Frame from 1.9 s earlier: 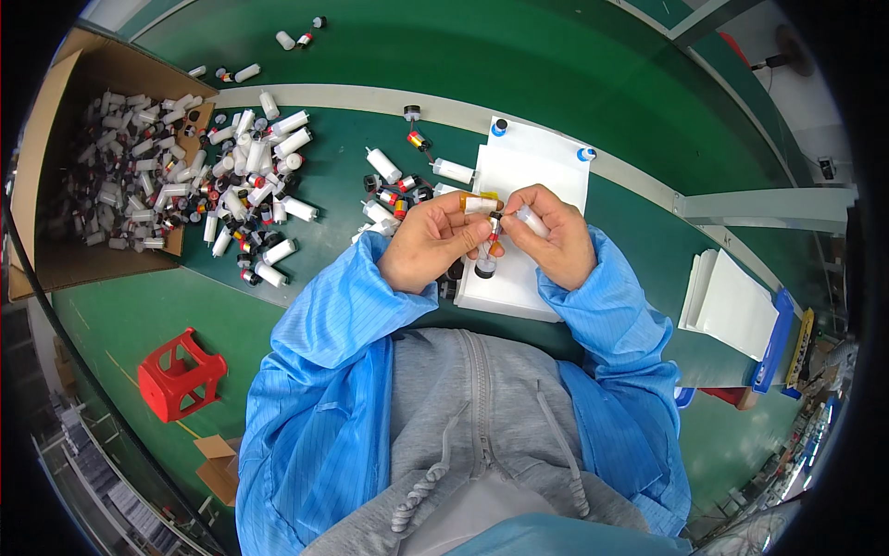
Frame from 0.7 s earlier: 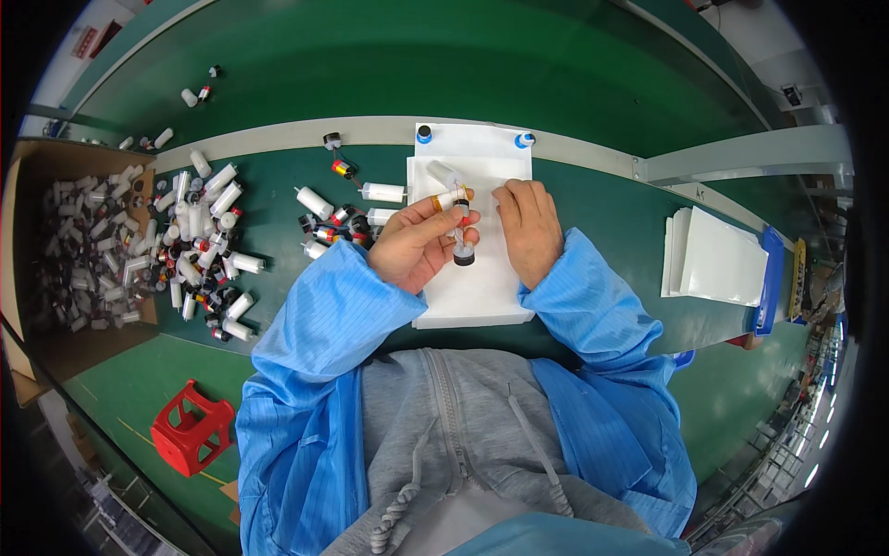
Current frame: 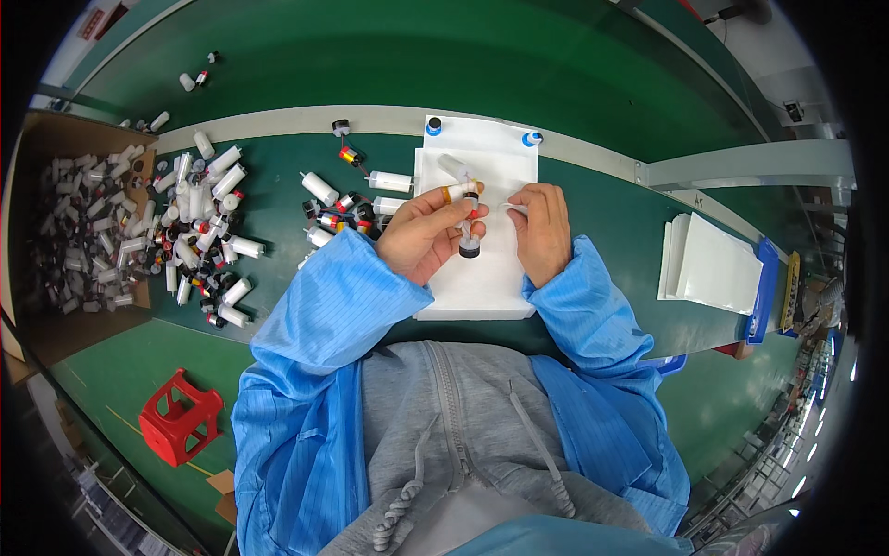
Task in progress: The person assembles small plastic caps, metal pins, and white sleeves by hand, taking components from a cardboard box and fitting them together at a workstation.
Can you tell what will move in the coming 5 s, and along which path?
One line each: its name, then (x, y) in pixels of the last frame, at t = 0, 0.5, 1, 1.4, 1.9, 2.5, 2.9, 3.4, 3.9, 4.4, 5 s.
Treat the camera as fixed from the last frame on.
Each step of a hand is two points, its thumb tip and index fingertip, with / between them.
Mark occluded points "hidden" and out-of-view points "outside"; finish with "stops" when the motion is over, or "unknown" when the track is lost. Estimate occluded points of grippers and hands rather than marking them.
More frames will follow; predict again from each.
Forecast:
white cylinder and black cap wired assembly: (465, 199) (522, 205) (415, 194) (397, 195) (350, 61) (195, 87) stops
white cylinder and black cap wired assembly: hidden hidden hidden hidden hidden (390, 178) (380, 199) (389, 216) (329, 224) (324, 191) (288, 58)
small white sticker strip: (515, 207) (555, 178) (442, 208) (431, 209) hidden hidden hidden hidden hidden hidden hidden
small white sticker strip: hidden hidden hidden hidden hidden (427, 83) (431, 85) (430, 82) (454, 115) (405, 209) hidden
small white sticker strip: hidden hidden hidden hidden hidden (455, 80) (469, 74) (474, 69) (459, 109) (448, 131) (435, 155)
left hand: (463, 201)/(479, 191) (505, 215)/(518, 201) (450, 220)/(453, 182) (434, 224)/(438, 193) (350, 90)/(334, 57) (392, 184)/(395, 143) (391, 194)/(396, 163) (404, 224)/(426, 192) (411, 232)/(425, 184) (411, 219)/(419, 190) (332, 103)/(294, 72)
right hand: (515, 215)/(518, 200) (564, 173)/(560, 171) (455, 205)/(449, 203) (444, 205)/(444, 201) (438, 147)/(446, 116) (425, 193)/(432, 122) (436, 195)/(435, 163) (445, 183)/(432, 168) (462, 171)/(475, 111) (419, 204)/(432, 174) (433, 171)/(446, 131)

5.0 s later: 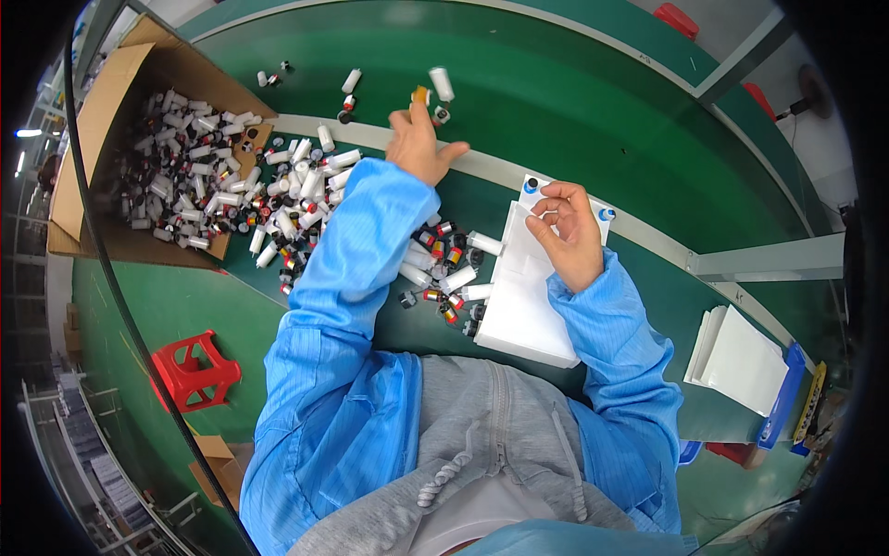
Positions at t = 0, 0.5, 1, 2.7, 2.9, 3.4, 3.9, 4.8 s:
white cylinder and black cap wired assembly: (442, 95) (353, 77) stops
white cylinder and black cap wired assembly: (479, 245) (524, 242) (475, 239) (521, 230) (514, 231) (510, 212) (467, 144) (406, 97)
small white sticker strip: (532, 210) (521, 205) (471, 200) (566, 156) (562, 188) (499, 243) hidden hidden
left hand: (454, 141)/(429, 104) (496, 250)/(493, 238) (425, 223)/(440, 214) (488, 234)/(514, 227) (496, 244)/(521, 229) (501, 257)/(512, 228) (444, 151)/(430, 113) (511, 258)/(515, 233)
right hand: (527, 222)/(545, 193) (518, 243)/(518, 219) (497, 249)/(485, 209) (552, 229)/(568, 170) (564, 209)/(575, 186) (511, 243)/(515, 245) (524, 234)/(529, 237) (540, 244)/(537, 223)

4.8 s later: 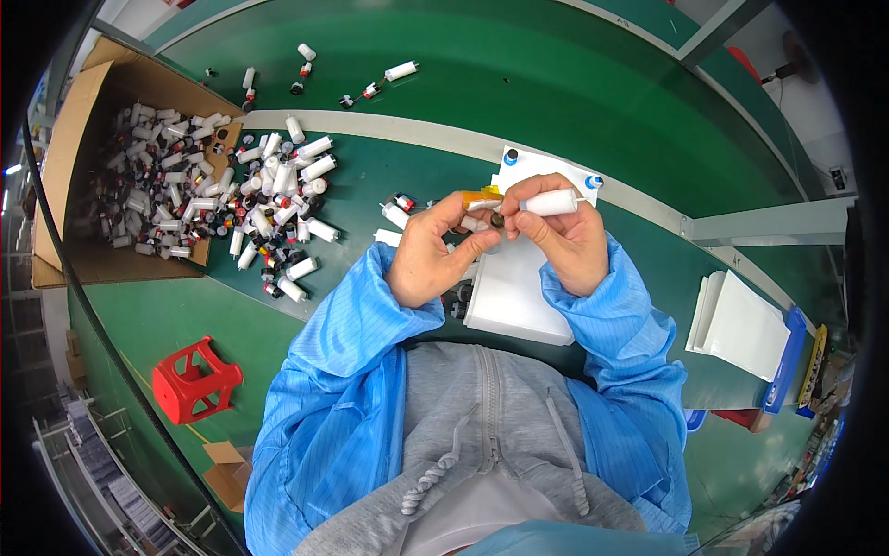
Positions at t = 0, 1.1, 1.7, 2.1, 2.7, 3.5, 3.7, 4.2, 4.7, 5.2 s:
white cylinder and black cap wired assembly: (528, 208) (506, 216) (494, 202) (497, 202) (484, 195) (522, 227) (403, 91) (360, 59) stops
small white sticker strip: hidden hidden hidden (509, 246) (514, 205) hidden hidden hidden hidden hidden
small white sticker strip: hidden hidden hidden hidden (548, 248) (509, 233) (500, 230) (501, 226) (490, 216) (508, 206)
left hand: (492, 235)/(494, 208) (490, 246)/(501, 229) (495, 240)/(505, 214) (495, 241)/(501, 218) (498, 234)/(502, 200) (497, 220)/(516, 209) (437, 129)/(399, 77) (444, 218)/(444, 187) (485, 229)/(470, 193) (486, 234)/(463, 176)
right hand: (520, 218)/(516, 195) (503, 227)/(501, 207) (521, 257)/(520, 233) (524, 256)/(522, 236) (531, 203)/(521, 202) (504, 235)/(512, 220) (504, 224)/(516, 201) (509, 219)/(510, 189) (500, 229)/(500, 204) (517, 216)/(515, 208)

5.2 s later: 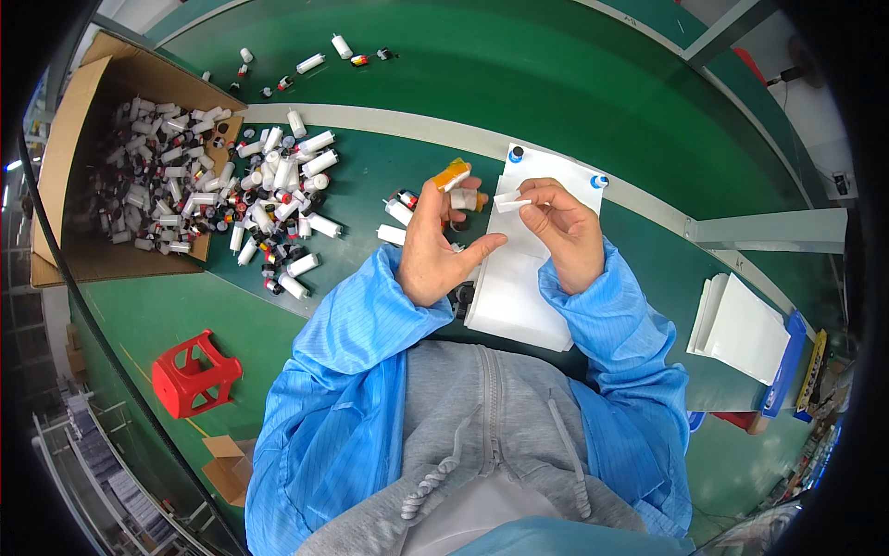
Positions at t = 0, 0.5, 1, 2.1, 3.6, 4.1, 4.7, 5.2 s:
white cylinder and black cap wired assembly: (467, 200) (469, 208) (443, 213) hidden (500, 246) (470, 205) (477, 217) (364, 81)
small white sticker strip: (513, 204) (501, 215) (489, 224) hidden (517, 173) (501, 223) hidden hidden
small white sticker strip: (507, 196) (510, 186) (512, 176) (538, 158) (542, 157) (524, 190) (529, 190) (524, 175)
left hand: (490, 231)/(467, 172) (490, 231)/(466, 175) (482, 231)/(453, 175) (436, 227)/(436, 205) (486, 237)/(513, 232) (488, 235)/(500, 205) (498, 242)/(505, 233) (410, 235)/(423, 201)
right hand: (522, 214)/(520, 206) (516, 217)/(506, 219) (505, 237)/(517, 192) (521, 216)/(546, 160) (518, 224)/(548, 159) (516, 227)/(526, 188) (506, 234)/(532, 191) (514, 210)/(528, 177)

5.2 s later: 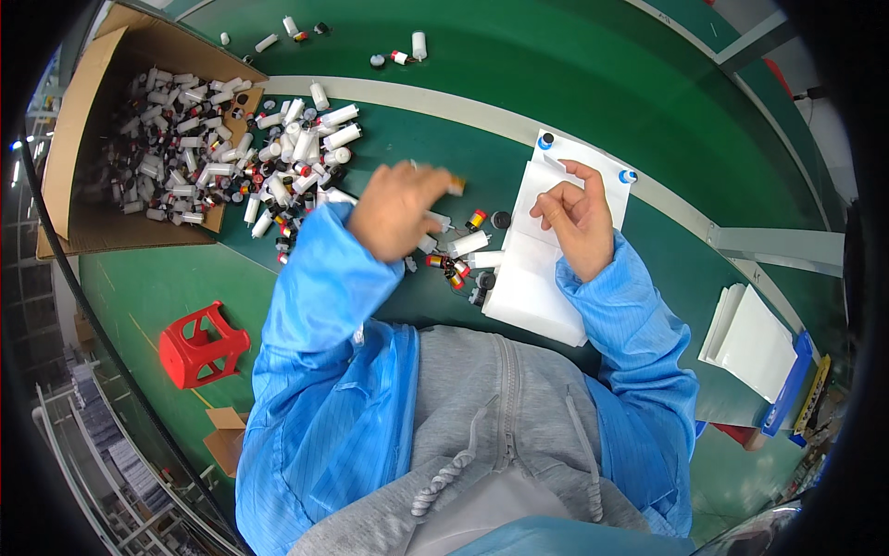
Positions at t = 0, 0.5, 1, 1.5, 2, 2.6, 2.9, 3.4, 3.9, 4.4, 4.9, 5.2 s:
white cylinder and black cap wired assembly: hidden (539, 225) (551, 216) (541, 228) (518, 192) (547, 213) (512, 280) outside outside (410, 0) (382, 20) (364, 16)
white cylinder and black cap wired assembly: hidden hidden hidden hidden hidden hidden hidden hidden (528, 230) (473, 173) stops
small white sticker strip: (554, 164) (547, 172) (557, 164) (553, 151) (518, 220) hidden hidden hidden hidden hidden hidden hidden
left hand: (434, 216)/(450, 182) (529, 237)/(514, 176) (514, 226)/(508, 211) (514, 233)/(535, 227) (512, 225)/(531, 197) (520, 227)/(534, 216) (512, 264)/(538, 252) (466, 256)/(463, 230) (519, 246)/(522, 211) (474, 186)/(475, 165) (473, 178)/(475, 157) (470, 170)/(473, 150)
right hand: (542, 199)/(558, 167) (532, 233)/(552, 171) (554, 224)/(568, 160) (541, 232)/(555, 162) (532, 218)/(522, 224) (533, 224)/(526, 221) (512, 261)/(495, 225) (514, 241)/(510, 215) (528, 248)/(523, 211) (435, 25)/(430, 2) (413, 40)/(402, 27) (467, 132)/(444, 123)

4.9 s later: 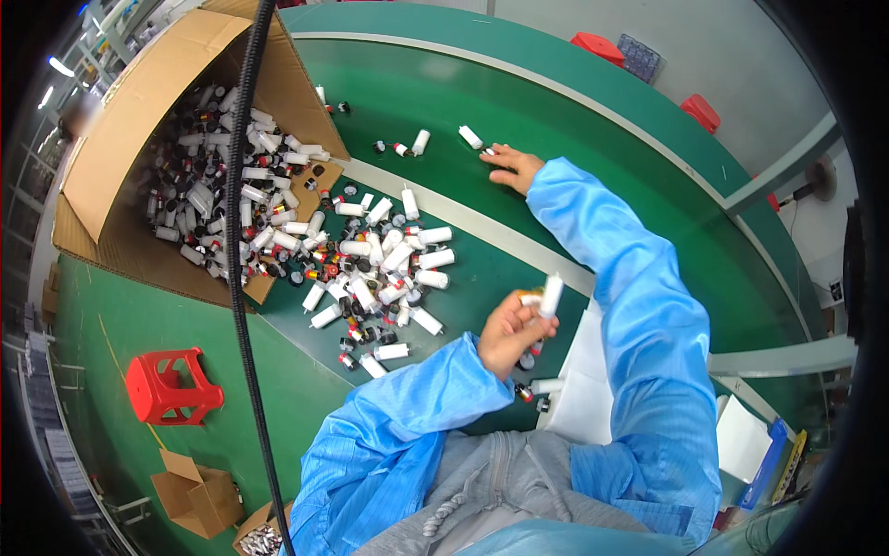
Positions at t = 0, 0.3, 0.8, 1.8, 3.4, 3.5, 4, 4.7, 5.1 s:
white cylinder and black cap wired assembly: (481, 145) (516, 163) stops
white cylinder and black cap wired assembly: (546, 311) (550, 315) (615, 358) (589, 374) (609, 377) (612, 368) (597, 349) (605, 379) (576, 278)
small white sticker strip: hidden hidden hidden hidden hidden hidden (626, 406) (612, 416) (606, 378)
left hand: (547, 322)/(548, 303) (551, 318)/(553, 299) (572, 359)/(573, 347) (586, 391)/(599, 378) (605, 402)/(614, 383) (607, 396)/(617, 373) (597, 384)/(607, 351) (593, 393)/(606, 392) (560, 281)/(558, 245)
right hand: (495, 169)/(487, 153) (563, 289)/(537, 272) (631, 374)/(626, 350) (618, 373)/(622, 353) (635, 371)/(641, 368) (640, 376)/(646, 371) (627, 377)/(625, 370) (596, 398)/(597, 383) (605, 388)/(614, 366)

